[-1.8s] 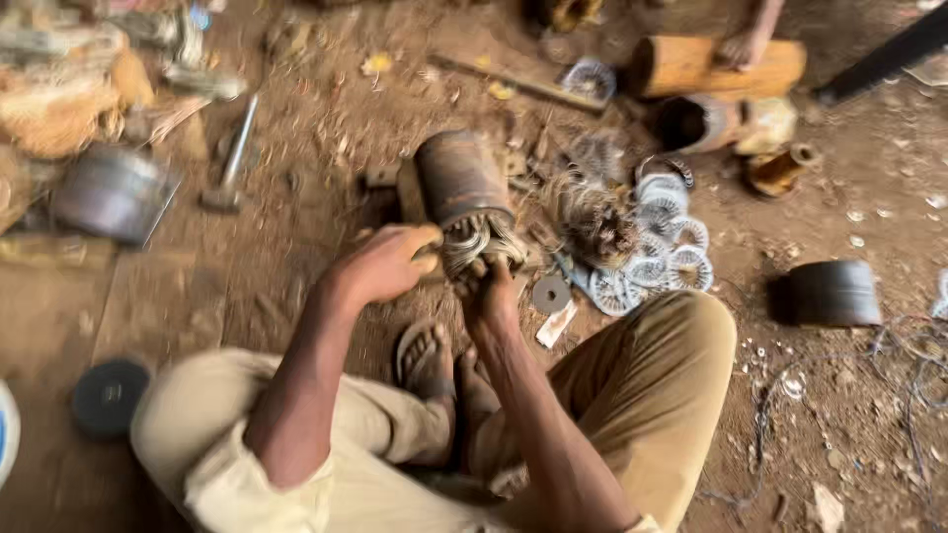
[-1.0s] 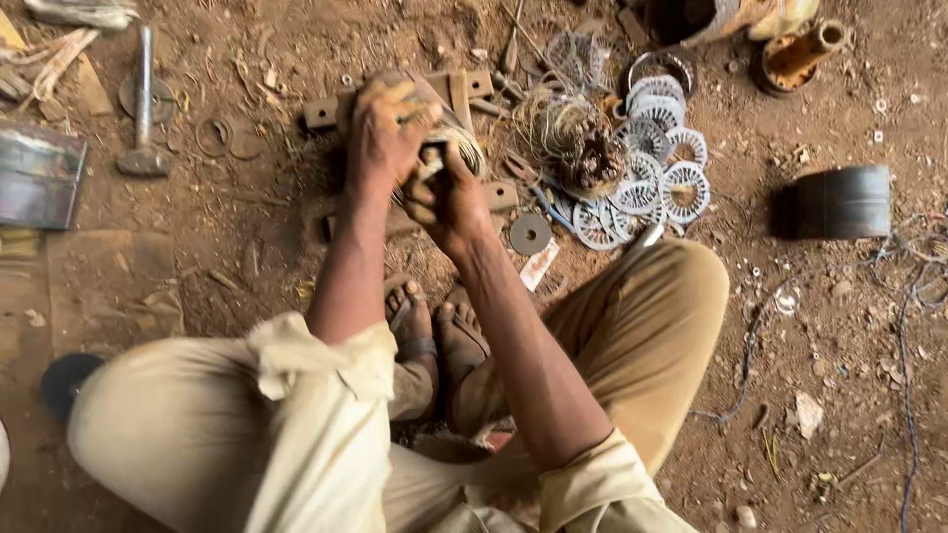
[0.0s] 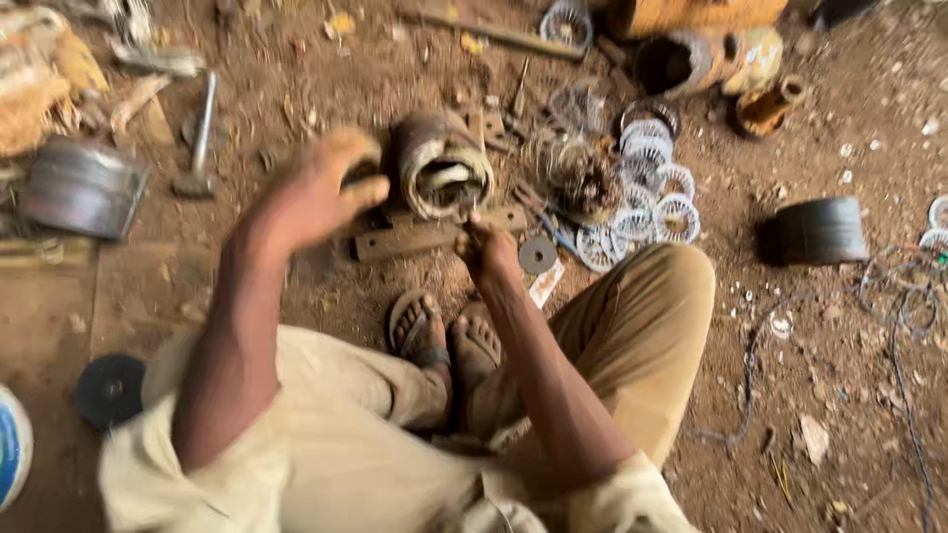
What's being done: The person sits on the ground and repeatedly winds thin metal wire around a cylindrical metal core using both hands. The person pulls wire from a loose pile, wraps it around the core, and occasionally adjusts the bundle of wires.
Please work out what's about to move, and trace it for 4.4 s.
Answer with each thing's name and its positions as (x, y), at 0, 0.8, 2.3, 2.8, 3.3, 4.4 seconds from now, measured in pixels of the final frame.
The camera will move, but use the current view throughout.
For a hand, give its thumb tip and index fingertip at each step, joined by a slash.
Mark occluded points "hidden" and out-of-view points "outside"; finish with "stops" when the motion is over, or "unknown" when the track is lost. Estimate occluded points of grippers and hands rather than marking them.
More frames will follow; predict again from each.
bundle of pale wire strands: hidden hidden (590, 292) (384, 199) (318, 133) (489, 190)
left hand: (389, 194)/(377, 155) (397, 247)/(392, 210) (431, 277)/(421, 250) (431, 211)/(443, 184) (345, 144)/(368, 175) (471, 245)/(472, 251)
right hand: (474, 203)/(469, 203) (457, 194)/(459, 194) (606, 330)/(592, 323) (440, 295)/(422, 282) (487, 206)/(482, 196) (515, 168)/(510, 192)

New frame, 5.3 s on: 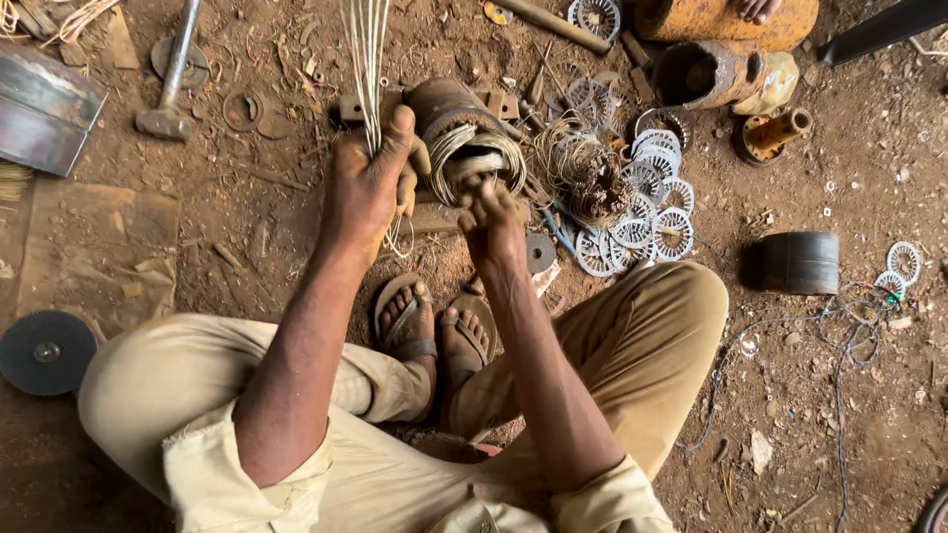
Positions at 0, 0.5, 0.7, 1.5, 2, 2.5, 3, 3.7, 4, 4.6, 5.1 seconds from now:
bundle of pale wire strands: (370, 111) (399, 116) (407, 120) (400, 114) (395, 142) (427, 180) (299, 141) (354, 132) (369, 145) (369, 141) (375, 141)
left hand: (403, 115)/(420, 167) (426, 132)/(434, 181) (435, 137)/(439, 183) (426, 129)/(435, 177) (424, 141)/(427, 190) (414, 199)/(470, 199) (354, 137)/(383, 140) (393, 138)/(413, 155) (407, 146)/(421, 165) (413, 150)/(423, 167) (415, 147)/(427, 165)
right hand: (486, 185)/(484, 180) (486, 179)/(485, 171) (481, 166)/(482, 169) (506, 175)/(492, 180) (630, 327)/(625, 334) (454, 315)/(451, 303) (478, 274)/(487, 233) (493, 183)/(495, 184) (489, 166)/(483, 159) (486, 170)/(483, 160) (505, 161)/(491, 169)

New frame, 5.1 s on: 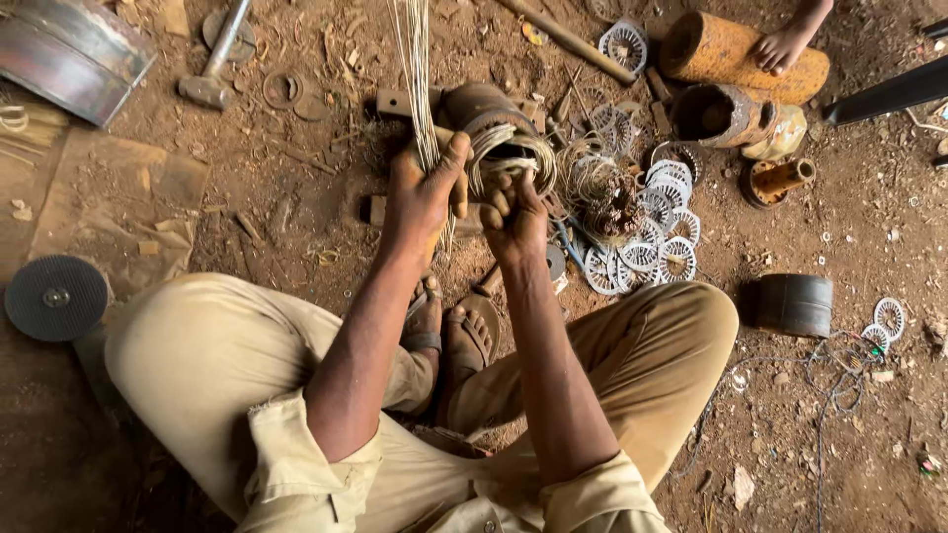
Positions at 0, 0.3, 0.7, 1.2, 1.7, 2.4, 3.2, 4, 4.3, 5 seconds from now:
bundle of pale wire strands: (424, 130) (435, 130) (424, 131) (507, 159) (535, 224) (543, 257) (422, 226) (404, 258) (460, 286) (419, 264)
left hand: (463, 140)/(466, 162) (471, 143)/(473, 163) (466, 146)/(436, 151) (508, 187)/(495, 176) (527, 241)/(534, 229) (529, 293)/(523, 298) (495, 270)/(498, 251) (474, 253)/(471, 259) (510, 296)/(513, 308) (452, 234)/(459, 252)
right hand: (532, 172)/(517, 177) (534, 180)/(520, 180) (590, 277)/(576, 288) (588, 309)/(572, 313) (571, 316)/(558, 316) (607, 334)/(591, 338) (509, 361)/(521, 319) (476, 375)/(483, 307) (467, 405)/(468, 302) (440, 359)/(445, 311)

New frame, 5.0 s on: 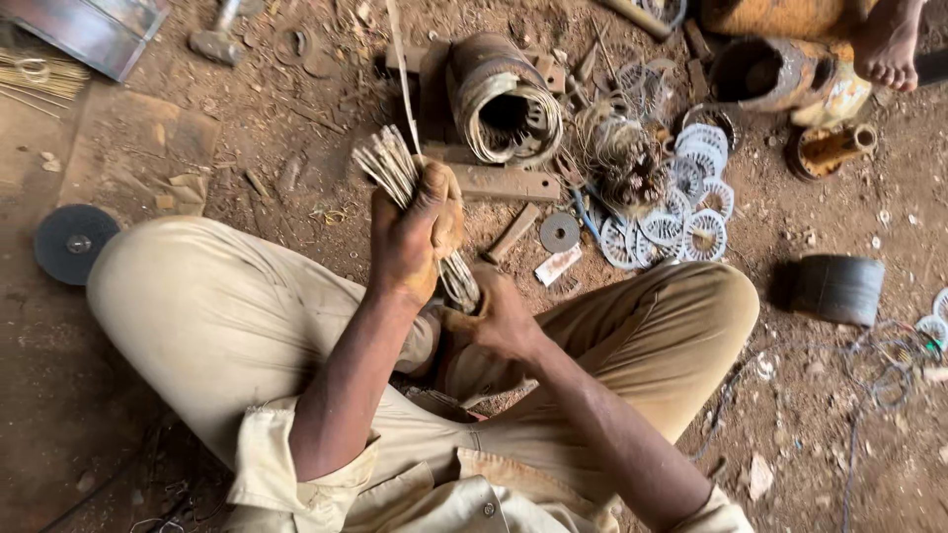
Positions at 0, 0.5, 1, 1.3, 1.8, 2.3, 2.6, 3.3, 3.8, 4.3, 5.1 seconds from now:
bundle of pale wire strands: (419, 219) (424, 198) (489, 141) (533, 140) (518, 186) (501, 208) (498, 208) outside outside stops
left hand: (441, 179)/(452, 203) (438, 180)/(455, 196) (499, 224)/(491, 153) (480, 133)/(469, 133) (529, 191)/(542, 155) (545, 188)/(523, 212) (566, 196)/(542, 208) outside (442, 130)/(424, 132) (520, 112)/(516, 118) (494, 111)/(494, 117)
right hand: (439, 320)/(447, 271) (429, 298)/(448, 280) (495, 225)/(504, 238) (552, 201)/(584, 198) (501, 252)/(493, 208) (474, 285)/(473, 229) (482, 286)/(479, 254) (482, 294)/(470, 245) (496, 264)/(494, 242) (489, 278)/(512, 279) (486, 269)/(498, 258)

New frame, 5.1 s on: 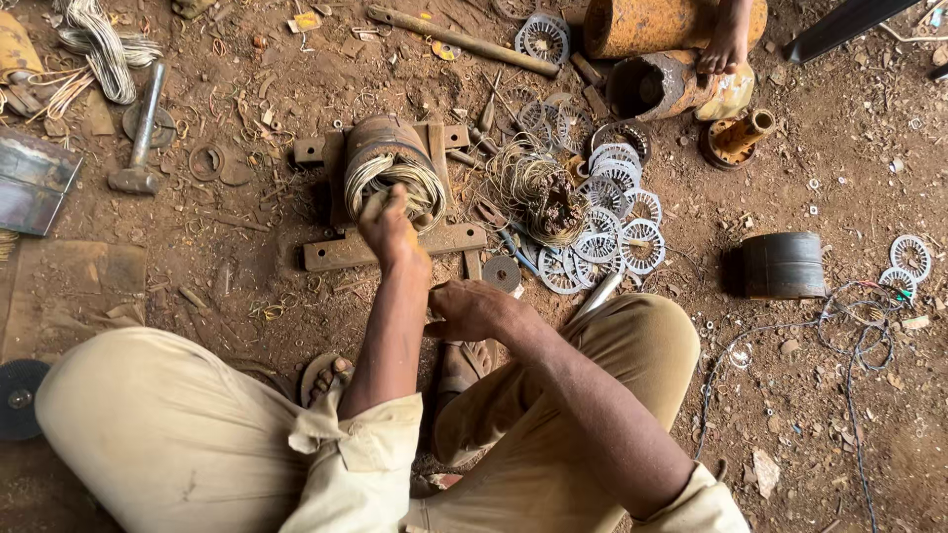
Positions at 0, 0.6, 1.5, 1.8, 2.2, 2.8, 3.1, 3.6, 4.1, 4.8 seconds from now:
bundle of pale wire strands: hidden hidden (296, 212) (335, 227) (339, 227) (275, 268) (128, 260) (335, 235) (340, 235) (314, 250)
left hand: (398, 184)/(400, 188) (390, 183)/(396, 179) (320, 198)/(338, 200) (421, 169)/(402, 187) (398, 189)/(402, 190) (286, 260)/(286, 260) (162, 234)/(184, 236) (415, 159)/(402, 188) (404, 175)/(409, 193) (303, 256)/(309, 273)
right hand: (421, 333)/(435, 318) (423, 319)/(425, 304) (422, 330)/(421, 315) (444, 325)/(446, 313) (429, 327)/(432, 313) (439, 319)/(433, 302) (406, 332)/(397, 313) (428, 337)/(435, 323) (419, 331)/(426, 321) (440, 321)/(431, 300)

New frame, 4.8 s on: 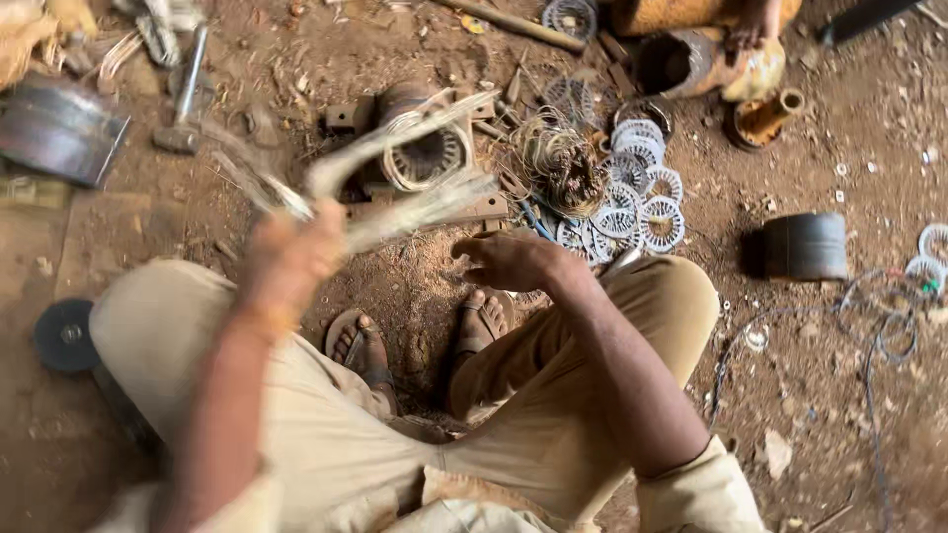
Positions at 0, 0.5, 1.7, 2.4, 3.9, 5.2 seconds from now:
bundle of pale wire strands: (348, 192) (320, 99) (444, 276) (411, 183) (380, 216) (498, 229)
left hand: (339, 195)/(342, 216) (376, 149)/(369, 165) (446, 275)/(418, 261) (358, 56)/(380, 116) (305, 85)/(334, 146) (503, 308)/(490, 215)
right hand: (461, 276)/(453, 258) (459, 280)/(455, 259) (428, 312)/(417, 281) (425, 220)/(426, 192) (380, 263)/(391, 241) (465, 224)/(467, 232)

